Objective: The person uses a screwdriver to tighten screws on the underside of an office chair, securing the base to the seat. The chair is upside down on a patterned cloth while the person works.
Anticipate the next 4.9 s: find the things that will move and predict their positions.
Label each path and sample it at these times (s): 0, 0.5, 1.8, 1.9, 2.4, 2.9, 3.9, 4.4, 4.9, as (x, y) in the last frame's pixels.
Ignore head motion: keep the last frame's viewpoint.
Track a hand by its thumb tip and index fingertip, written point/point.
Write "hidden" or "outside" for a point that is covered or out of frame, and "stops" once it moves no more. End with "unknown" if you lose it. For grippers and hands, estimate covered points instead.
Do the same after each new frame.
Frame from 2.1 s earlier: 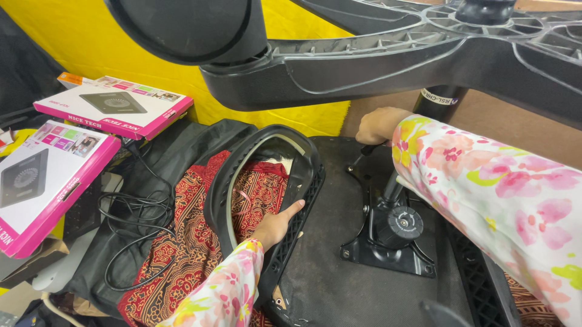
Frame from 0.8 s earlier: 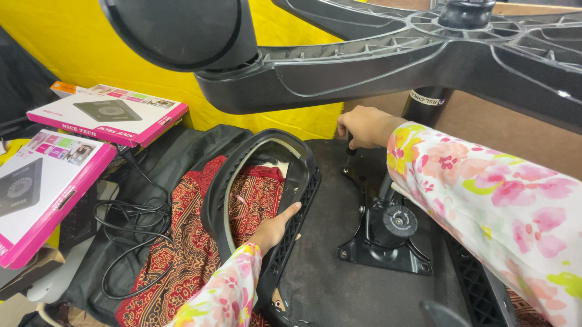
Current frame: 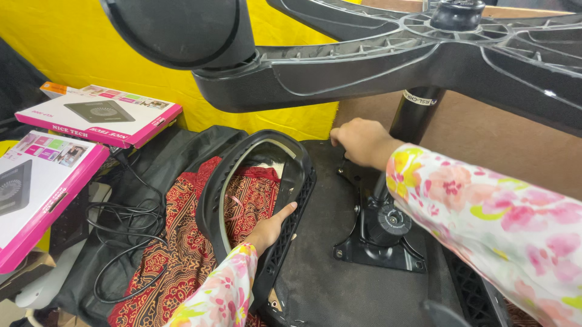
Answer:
black-handled screwdriver: (346, 154) (443, 194) (436, 160) (436, 159) (430, 154) stops
left hand: (294, 205)/(275, 222) (294, 204)/(287, 225) (293, 204)/(284, 221) (292, 204)/(282, 222) (289, 205)/(280, 219) (290, 204)/(292, 225) (290, 204)/(290, 223) stops
right hand: (349, 153)/(337, 142) (449, 197)/(461, 175) (447, 161)/(449, 152) (443, 155)/(448, 146) (441, 151)/(439, 144) (450, 155)/(434, 150) (435, 141)/(450, 139) (431, 151)/(433, 129) (443, 147)/(442, 138)

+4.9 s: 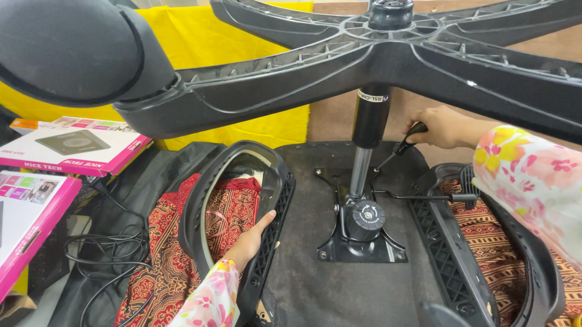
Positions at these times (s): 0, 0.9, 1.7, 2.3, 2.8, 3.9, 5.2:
right hand: (412, 140)/(410, 131) (397, 142)/(403, 128) (387, 134)/(399, 125) (390, 137)/(404, 126) (394, 140)/(393, 123) (398, 142)/(392, 133) (401, 144)/(391, 126)

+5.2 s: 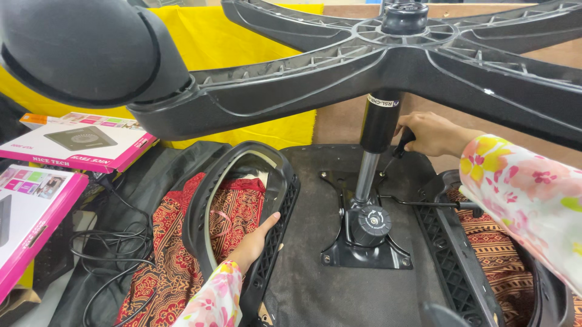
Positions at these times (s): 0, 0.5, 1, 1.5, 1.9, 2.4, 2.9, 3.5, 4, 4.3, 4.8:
black-handled screwdriver: (401, 146) (401, 147) (397, 149) (395, 150) (399, 149) (401, 150) (407, 153) (409, 154) (410, 161) (410, 155) (411, 153)
black office chair: (365, 188) (364, 188) (362, 188) (364, 186) (365, 186) (364, 186) (364, 186) (359, 189) (357, 201) stops
left hand: (277, 217)/(282, 238) (277, 216)/(273, 230) (276, 215)/(282, 235) (277, 215)/(283, 233) (277, 215)/(280, 231) (277, 215)/(283, 233) (278, 215)/(272, 229) (275, 222)/(252, 215) (269, 226)/(245, 225) (275, 224)/(248, 219) (279, 228)/(258, 203)
right hand: (407, 149)/(398, 130) (403, 146)/(400, 134) (394, 139)/(400, 135) (389, 137)/(395, 129) (394, 142)/(400, 133) (402, 141)/(402, 136) (402, 142)/(415, 128) (414, 139)/(419, 137) (417, 149)/(422, 146) (416, 145)/(424, 142) (417, 150)/(418, 141)

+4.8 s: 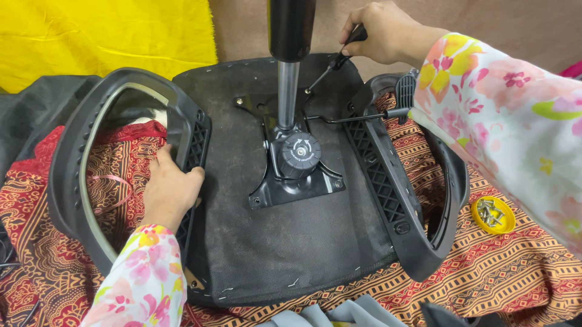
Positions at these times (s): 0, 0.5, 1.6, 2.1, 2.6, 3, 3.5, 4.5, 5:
black-handled screwdriver: (342, 58) (340, 61) (409, 126) (411, 120) (419, 139) (409, 143) (415, 106) (348, 71) (340, 71)
left hand: (198, 172)/(163, 146) (196, 169)/(169, 148) (166, 121)/(191, 151) (182, 139)/(181, 148) (185, 135)/(184, 146) (189, 126)/(193, 145) (221, 136)/(195, 115) (209, 168)/(205, 129) (209, 168)/(204, 128)
right hand: (348, 53)/(349, 41) (347, 51)/(352, 42) (391, 139)/(393, 151) (394, 146)/(389, 148) (394, 162)/(391, 155) (389, 168)/(392, 164) (414, 124)/(422, 121) (353, 59)/(367, 49) (340, 63)/(353, 50)

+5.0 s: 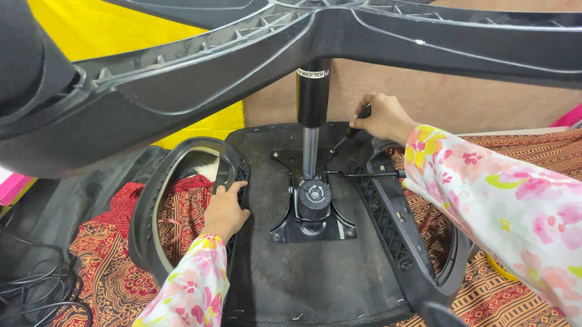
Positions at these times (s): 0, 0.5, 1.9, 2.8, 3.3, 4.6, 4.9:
right hand: (352, 124)/(362, 113) (347, 122)/(351, 112) (357, 117)/(351, 102) (344, 113)/(355, 104) (339, 114)/(347, 103) (346, 115)/(357, 113) (346, 126)/(341, 108)

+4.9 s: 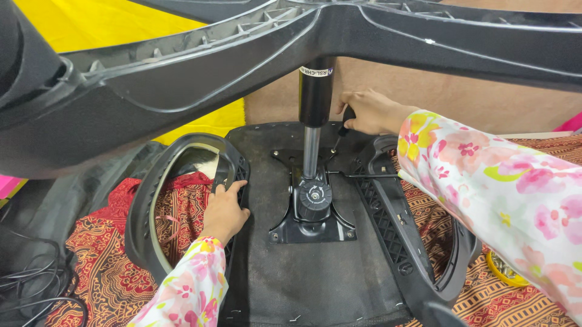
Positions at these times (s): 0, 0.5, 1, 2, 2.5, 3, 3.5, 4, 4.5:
right hand: (347, 125)/(342, 107) (344, 123)/(340, 109) (334, 110)/(347, 105) (351, 121)/(348, 111) (349, 116)/(352, 112) (349, 115)/(359, 106) (355, 120)/(357, 112) (351, 134)/(346, 124) (340, 117)/(352, 110)

